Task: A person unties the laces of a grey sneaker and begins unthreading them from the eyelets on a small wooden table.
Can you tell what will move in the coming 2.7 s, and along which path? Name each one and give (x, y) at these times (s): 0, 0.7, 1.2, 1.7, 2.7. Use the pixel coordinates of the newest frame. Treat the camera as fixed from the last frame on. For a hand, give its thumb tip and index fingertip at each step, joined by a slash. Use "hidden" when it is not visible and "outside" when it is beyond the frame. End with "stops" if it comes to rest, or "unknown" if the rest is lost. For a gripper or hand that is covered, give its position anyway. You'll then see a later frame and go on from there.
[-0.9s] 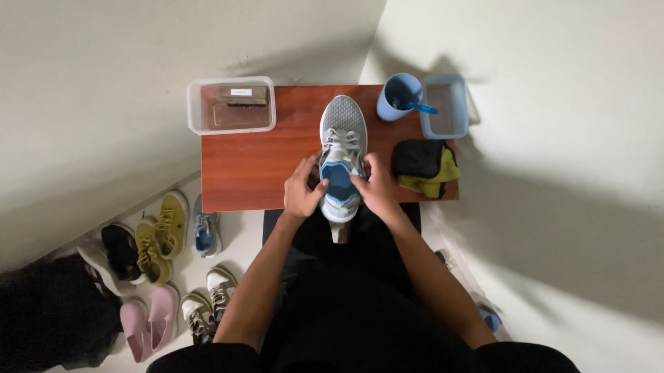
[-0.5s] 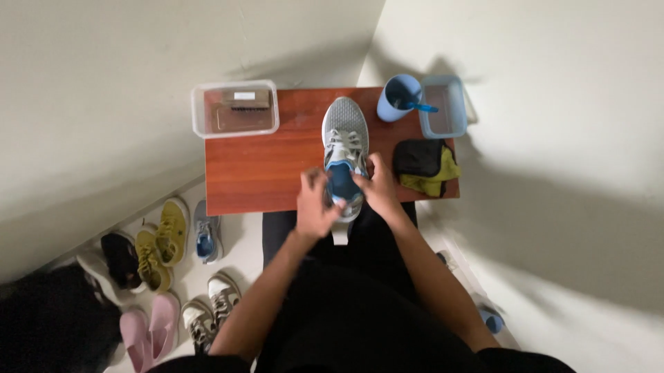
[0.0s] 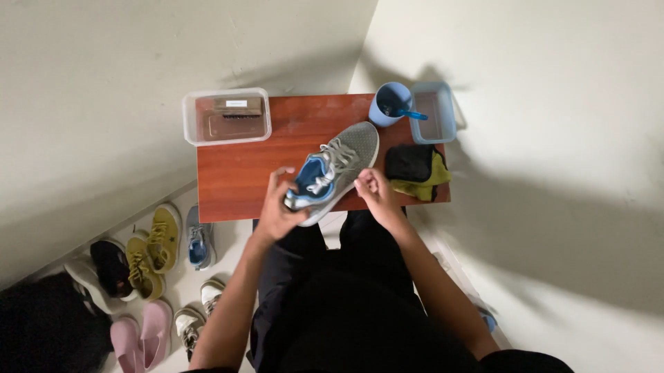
grey sneaker with blue lining: (334, 171) (333, 169) (334, 170) (341, 184) (331, 168)
left hand: (315, 211)/(298, 194) (302, 183)/(291, 151) (311, 196)/(299, 157) (319, 213)/(314, 192) (298, 187)/(286, 161)
right hand: (356, 181)/(360, 176) (351, 186)/(353, 155) (351, 186)/(359, 155) (351, 210)/(366, 176) (344, 179)/(364, 150)

